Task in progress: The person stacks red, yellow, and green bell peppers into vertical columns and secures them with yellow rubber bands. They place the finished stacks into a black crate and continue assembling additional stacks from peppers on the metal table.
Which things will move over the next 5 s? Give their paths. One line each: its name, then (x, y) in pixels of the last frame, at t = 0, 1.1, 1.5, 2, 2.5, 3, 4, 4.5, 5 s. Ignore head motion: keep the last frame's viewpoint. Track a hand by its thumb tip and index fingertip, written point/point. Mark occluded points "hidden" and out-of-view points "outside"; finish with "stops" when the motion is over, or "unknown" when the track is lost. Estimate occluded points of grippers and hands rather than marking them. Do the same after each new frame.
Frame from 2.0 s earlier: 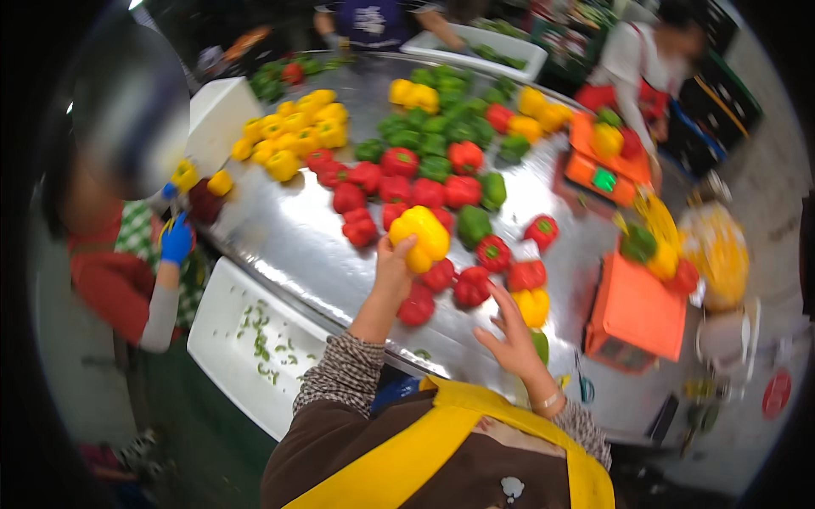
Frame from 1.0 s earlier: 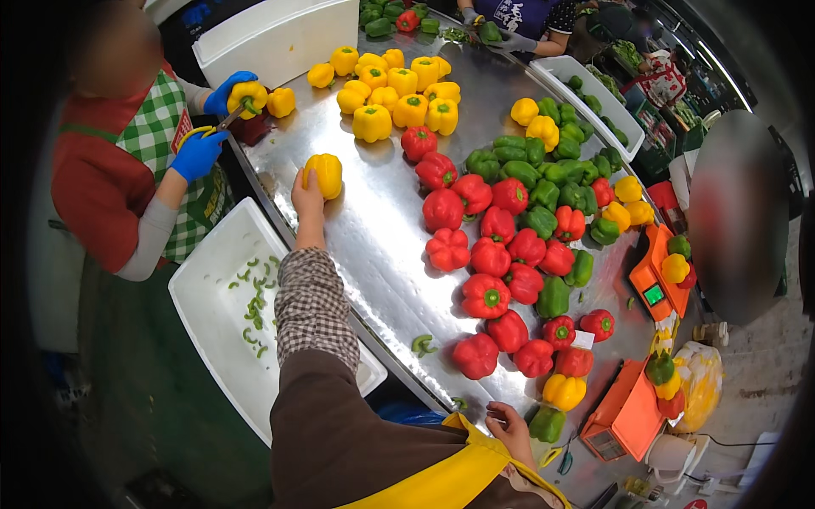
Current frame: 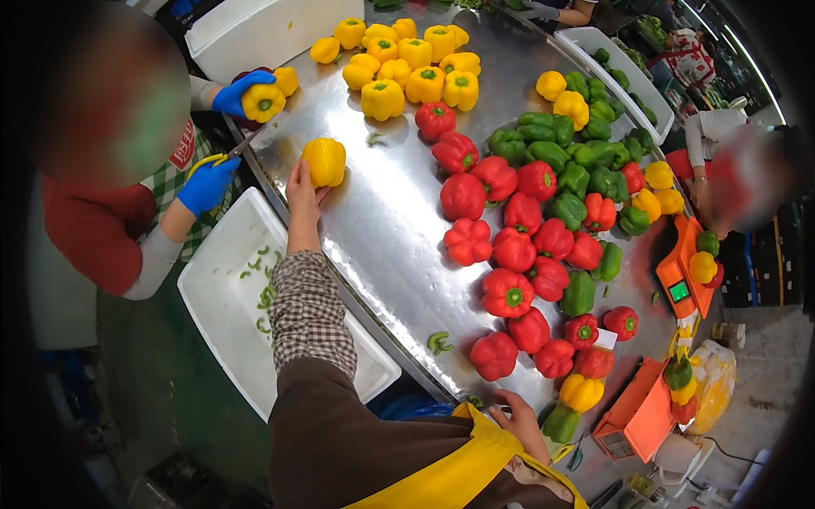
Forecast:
yellow bell pepper: (323, 162) (335, 151) (432, 235) stops
left hand: (302, 160)/(306, 157) (318, 142)/(294, 152) (526, 409)/(558, 384) (522, 448)/(511, 442) (531, 459)/(518, 448) (533, 439)/(518, 436) (526, 442)/(512, 441) (509, 451)/(497, 452) (528, 436)/(517, 438)
right hand: (489, 411)/(495, 392) (487, 407)/(494, 387) (477, 432)/(471, 418) (532, 473)/(529, 466) (528, 455)/(532, 444) (534, 451)/(547, 435) (546, 436)/(570, 431) (535, 418)/(556, 412) (540, 419)/(529, 416)

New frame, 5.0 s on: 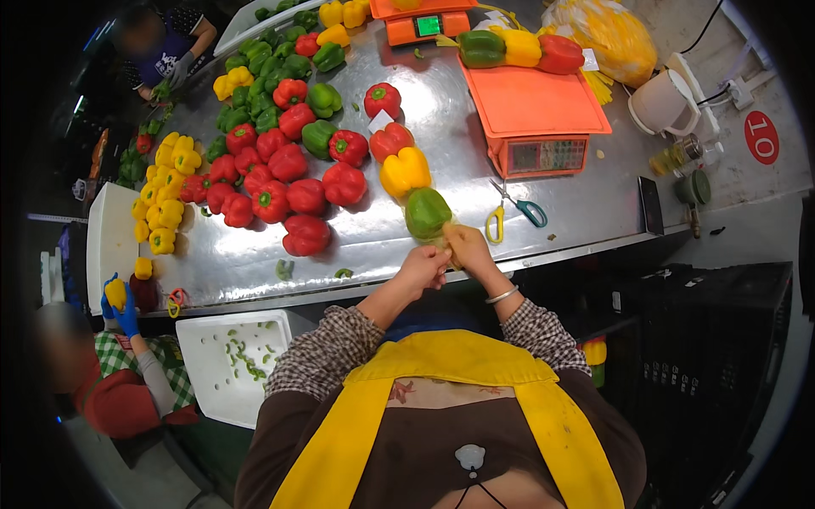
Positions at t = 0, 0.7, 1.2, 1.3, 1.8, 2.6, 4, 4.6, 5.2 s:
net pack of red, yellow and green peppers: (405, 173) (413, 170) (415, 155) (415, 155) (415, 155) (415, 161) (409, 170) (417, 166) (416, 167)
left hand: (450, 249)/(446, 262) (407, 180)/(397, 175) (411, 155)/(402, 141) (411, 157)/(402, 144) (412, 162)/(393, 143) (460, 255)/(456, 251) (460, 263)/(449, 265) (455, 251)/(451, 246) (449, 251)/(444, 260)
right hand: (441, 227)/(440, 236) (467, 211)/(455, 215) (435, 214)/(451, 193) (437, 209)/(458, 190) (428, 222)/(431, 226) (444, 207)/(447, 184) (443, 201)/(453, 197) (441, 197)/(439, 202) (466, 193)/(450, 194)

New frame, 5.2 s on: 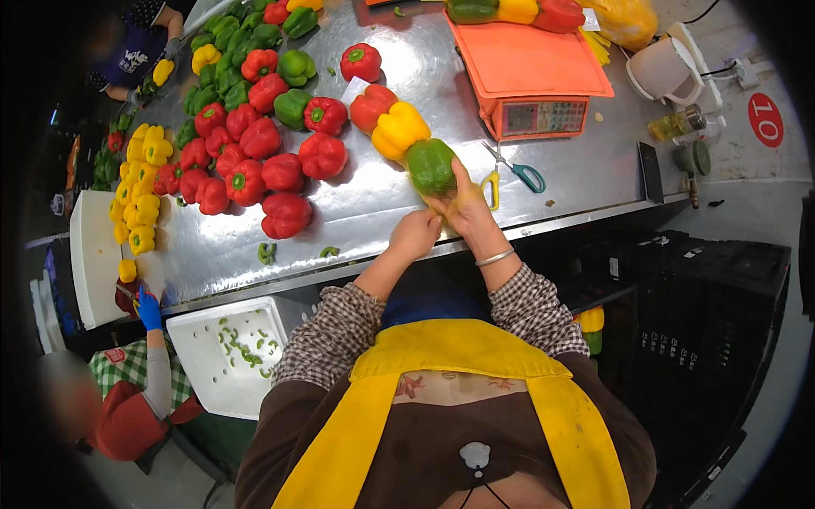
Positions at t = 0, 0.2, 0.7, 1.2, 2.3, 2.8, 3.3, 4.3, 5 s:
net pack of red, yellow and green peppers: (400, 132) (394, 140) (390, 139) (396, 136) (398, 143) (401, 162) (404, 165) (405, 140) (415, 152)
left hand: (440, 219)/(435, 230) (444, 231)/(435, 235) (478, 220)/(479, 213) (466, 220)/(449, 200) (429, 212)/(438, 213) (384, 108)/(385, 141) (413, 172)/(398, 110) (408, 106)/(402, 85) (425, 112)/(430, 110)
right hand: (457, 158)/(438, 159) (437, 171)/(432, 172) (425, 175)/(438, 167) (425, 185)/(437, 173) (461, 243)/(457, 224) (371, 147)/(357, 89) (394, 71)/(393, 92) (367, 92)/(364, 83) (425, 83)/(428, 102)

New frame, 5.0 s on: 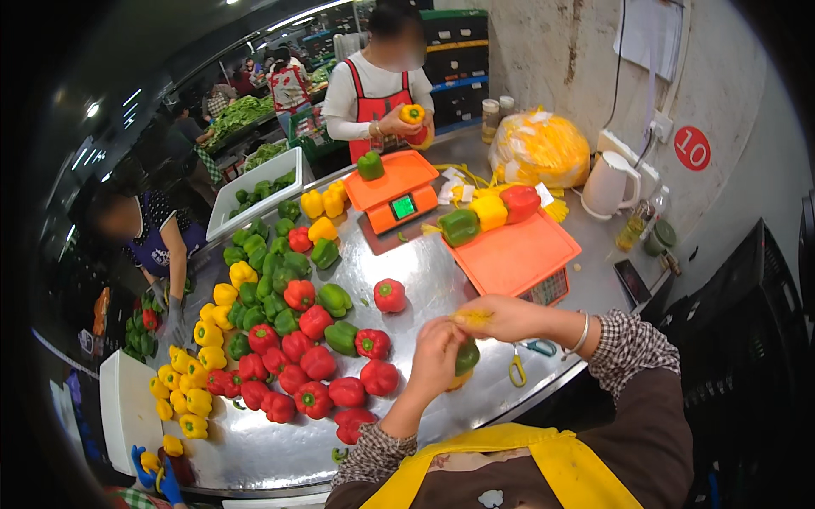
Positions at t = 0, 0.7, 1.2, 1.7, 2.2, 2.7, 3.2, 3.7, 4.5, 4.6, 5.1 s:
net pack of red, yellow and green peppers: (461, 369) (468, 366) (476, 363) (483, 366) (476, 373) (473, 374) (490, 350) (480, 347) (446, 342) (454, 370) (452, 362)
left hand: (459, 338)/(461, 335) (474, 329)/(455, 313) (478, 324)/(480, 330) (486, 340)/(487, 339) (478, 348)/(475, 341) (460, 352)/(455, 347) (451, 319)/(475, 346) (444, 335)/(444, 309) (447, 354)/(450, 367) (428, 351)/(422, 368) (413, 357)/(414, 354)
right hand: (458, 323)/(462, 334) (483, 322)/(471, 306) (497, 318)/(475, 294) (495, 342)/(464, 320) (490, 332)/(499, 343) (470, 326)/(473, 339) (460, 336)/(466, 347) (473, 278)/(469, 291) (462, 367)/(463, 371) (458, 358)/(456, 352) (435, 329)/(430, 327)

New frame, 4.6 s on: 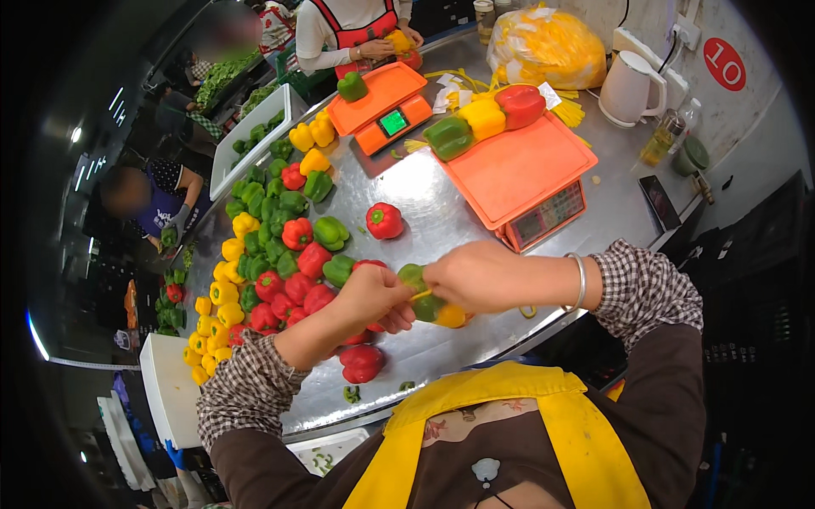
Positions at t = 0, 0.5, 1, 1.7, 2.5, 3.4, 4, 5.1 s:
net pack of red, yellow and green peppers: (443, 309) (444, 298) (455, 293) (446, 302) (455, 303) (447, 297) (447, 288) (556, 282)
left hand: (414, 287)/(409, 307) (400, 294)/(400, 291) (409, 276)/(417, 261) (424, 278)/(428, 279) (434, 278)/(432, 279) (438, 268)/(436, 262) (407, 244)/(419, 244) (528, 268)/(562, 268)
right hand: (445, 296)/(446, 288) (422, 261)/(417, 258) (407, 246)/(406, 243) (438, 281)/(438, 275) (448, 279)/(450, 269) (428, 243)/(420, 243) (451, 254)/(450, 209) (606, 316)/(607, 279)

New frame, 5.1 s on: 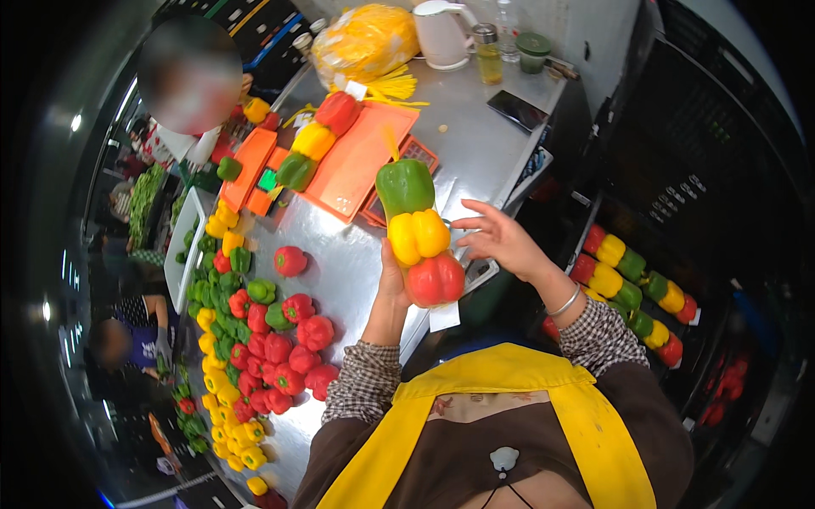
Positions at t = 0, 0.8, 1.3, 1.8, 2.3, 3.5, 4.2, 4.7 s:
net pack of red, yellow and green peppers: (418, 235) (430, 185) (496, 241) (513, 242) (513, 237) (496, 230) stops
left hand: (376, 238)/(424, 221) (292, 154)/(261, 145) (327, 160)/(305, 133) (265, 121)/(236, 113) (267, 140)/(241, 134) (335, 147)/(307, 110) (272, 128)/(238, 128) (322, 137)/(294, 116)
right hand: (467, 239)/(462, 207) (451, 181)/(427, 178) (515, 248)/(494, 243) (534, 252)/(509, 242) (534, 244)/(509, 237) (515, 235)/(493, 231) (510, 237)/(494, 229) (513, 242)/(497, 235)

